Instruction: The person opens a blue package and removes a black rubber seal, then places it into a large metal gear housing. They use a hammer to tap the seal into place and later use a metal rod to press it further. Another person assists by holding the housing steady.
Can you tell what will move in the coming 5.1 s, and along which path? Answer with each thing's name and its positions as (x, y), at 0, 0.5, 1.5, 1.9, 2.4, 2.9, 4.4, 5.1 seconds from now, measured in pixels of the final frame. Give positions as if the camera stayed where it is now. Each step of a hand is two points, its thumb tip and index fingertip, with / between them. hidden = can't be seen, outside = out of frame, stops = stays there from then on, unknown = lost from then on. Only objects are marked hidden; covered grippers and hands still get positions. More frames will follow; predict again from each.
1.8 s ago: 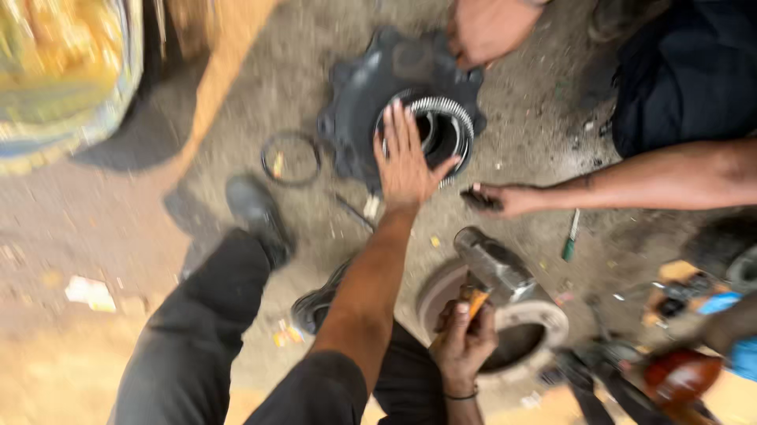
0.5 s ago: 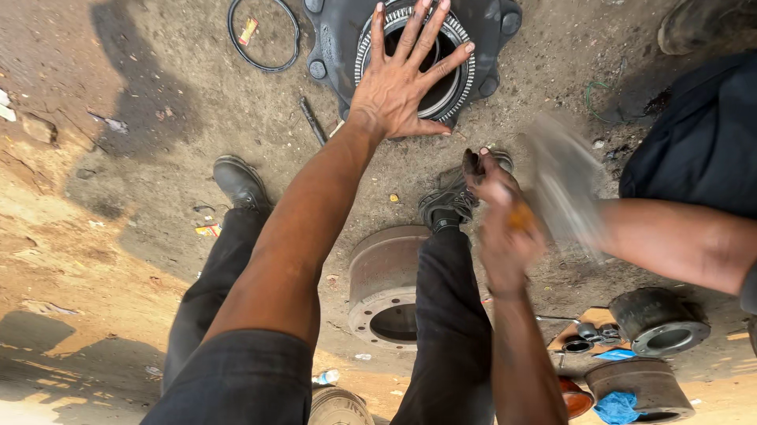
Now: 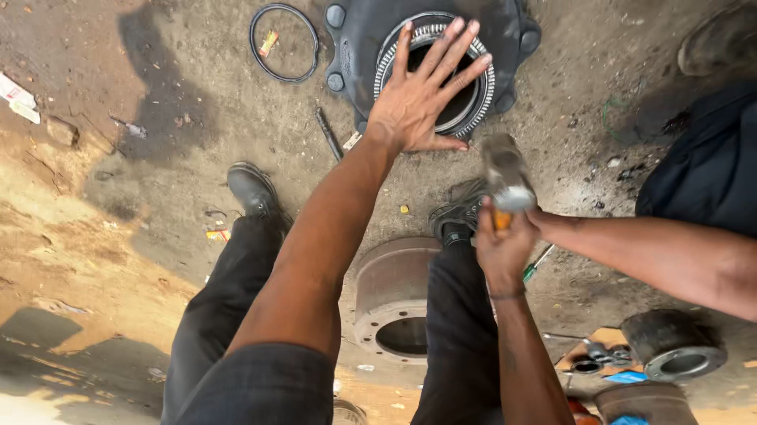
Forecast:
sledgehammer with orange handle: (506, 187) (611, 321) (712, 252) (543, 101) (661, 201) (443, 52) (537, 79) (572, 76)
left hand: (463, 155)/(492, 51) (480, 122)/(463, 36) (498, 99)/(417, 40) (494, 93)/(421, 36) (475, 139)/(491, 39) (484, 140)/(490, 78) (484, 130)/(444, 33) (482, 137)/(447, 31)
right hand: (489, 204)/(494, 198) (576, 245)/(570, 248) (607, 187)/(586, 173) (516, 137)/(522, 136) (564, 192)/(574, 204) (454, 84)/(465, 72) (523, 112)/(528, 108) (543, 108)/(564, 110)

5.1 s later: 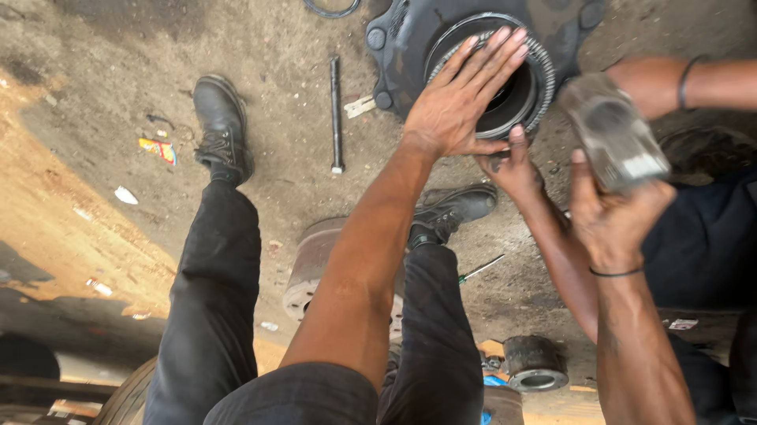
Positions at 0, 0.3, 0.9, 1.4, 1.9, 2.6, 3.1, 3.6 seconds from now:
sledgehammer with orange handle: (613, 142) (562, 121) (593, 136) (571, 256) (493, 207) (503, 180) (492, 197) (515, 282)
left hand: (502, 160)/(521, 45) (506, 165)/(522, 48) (509, 156)/(516, 39) (501, 110)/(511, 48) (485, 100)/(512, 49) stops
right hand: (575, 159)/(589, 168) (562, 151)/(583, 152) (592, 162)/(604, 158) (520, 107)/(468, 114) (535, 128)/(506, 115) (497, 202)/(512, 198) (496, 223)/(506, 210) (489, 258)/(497, 245)

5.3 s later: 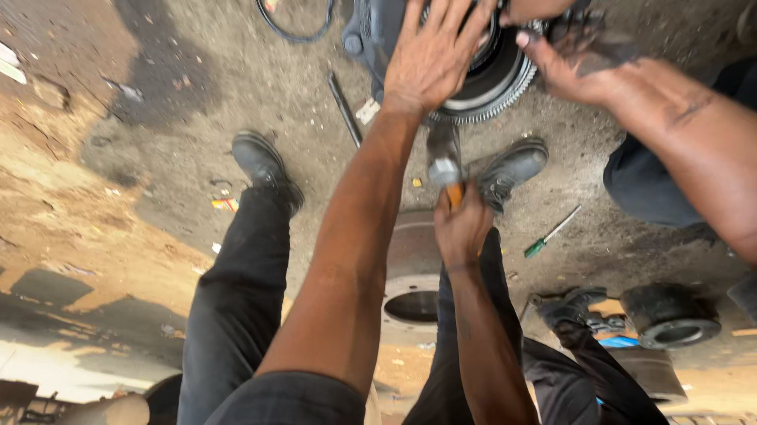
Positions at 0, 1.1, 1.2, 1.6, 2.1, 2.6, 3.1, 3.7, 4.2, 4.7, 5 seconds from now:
sledgehammer with orange handle: (447, 168) (528, 171) (488, 141) (526, 153) (565, 113) (644, 68) (511, 15) (500, 3) outside (512, 8) outside
left hand: (480, 39)/outside outside unknown
right hand: (452, 196)/(456, 190) (486, 172)/(490, 171) (466, 157)/(473, 153) (482, 167)/(482, 174) (517, 135)/(545, 122) (541, 84)/(559, 80) (533, 35)/(545, 22) (523, 37)/(528, 15) (527, 35)/(538, 13) (540, 47)/(559, 38) (545, 44)/(552, 32)

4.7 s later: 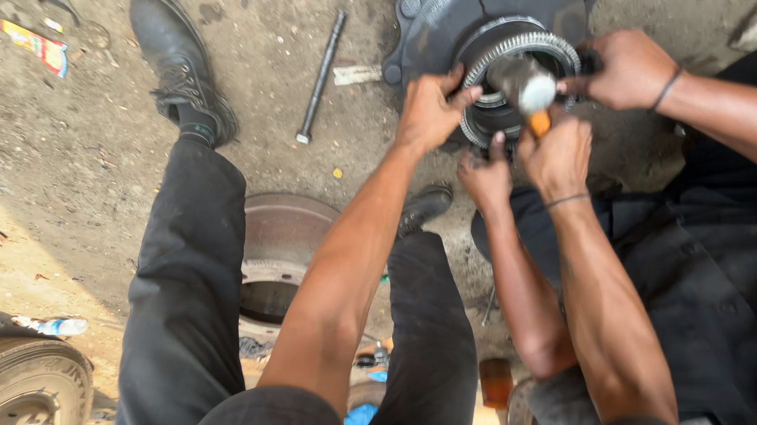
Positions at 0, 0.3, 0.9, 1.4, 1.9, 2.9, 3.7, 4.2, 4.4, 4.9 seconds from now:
sledgehammer with orange handle: (529, 92) (602, 127) (522, 101) (546, 103) (555, 169) (461, 134) (481, 152) (494, 114) (515, 122) (559, 140)
left hand: (477, 90)/(456, 65) (480, 89)/(459, 63) (477, 84)/(457, 57) (475, 86)/(456, 60) (462, 83)/(442, 71) (459, 86)/(433, 83) (388, 65)/(374, 76) (308, 207)/(306, 188) (316, 200)/(313, 178) (325, 202)/(323, 180)
right hand: (529, 131)/(542, 134) (556, 132)/(563, 128) (526, 133)/(540, 124) (530, 120)/(543, 117) (497, 184)/(502, 185) (422, 156)/(436, 155) (441, 144)/(449, 146) (463, 124)/(476, 121) (469, 132)/(484, 129) (506, 138)/(513, 145)

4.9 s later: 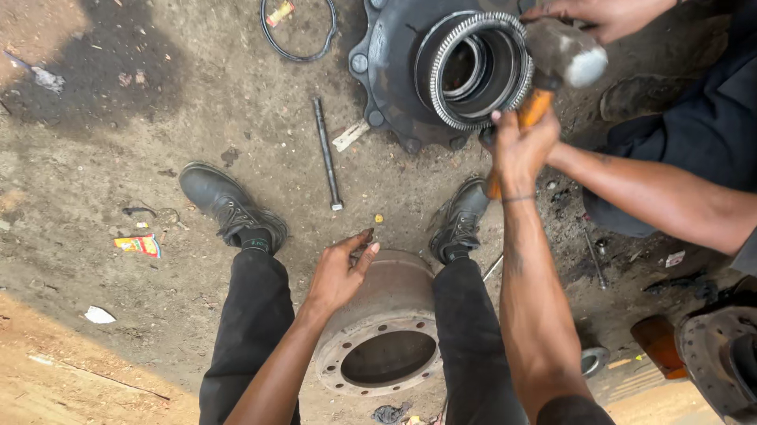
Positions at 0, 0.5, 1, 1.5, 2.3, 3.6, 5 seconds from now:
sledgehammer with orange handle: (550, 80) (535, 106) (496, 131) (502, 124) (510, 70) (504, 140) (436, 205)
right hand: (501, 107)/(512, 109) (506, 137)/(510, 133) (484, 174)/(492, 162) (468, 157)/(472, 149) (481, 114)/(494, 97) (495, 163)/(501, 150) (421, 232)/(426, 225)

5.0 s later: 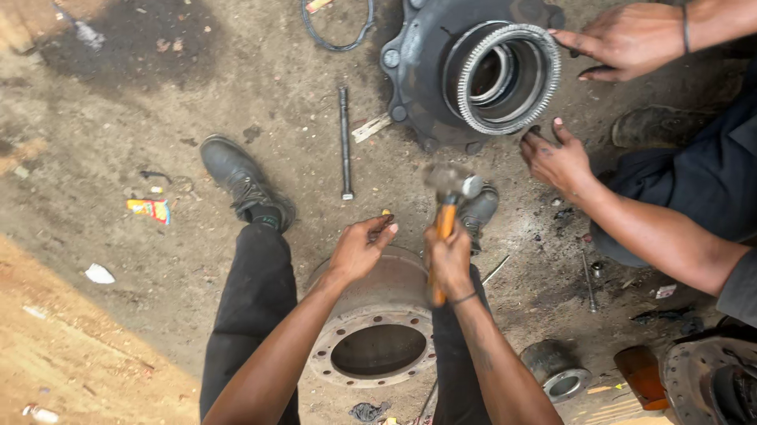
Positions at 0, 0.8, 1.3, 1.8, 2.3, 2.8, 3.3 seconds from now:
sledgehammer with orange handle: (448, 203) (325, 294) (349, 323) (434, 332) (466, 338) (487, 403) (495, 386)
left hand: (395, 229)/(387, 218) (181, 193)/(195, 186) (266, 243)/(263, 227) (287, 276)/(274, 254) (264, 259)/(250, 228) (286, 258)/(269, 226) (313, 234)/(328, 245)
right hand: (429, 229)/(434, 223) (321, 315)/(326, 316) (322, 338)/(326, 324) (400, 329)/(396, 317) (440, 328)/(446, 317) (463, 387)/(463, 393) (379, 368)/(381, 358)

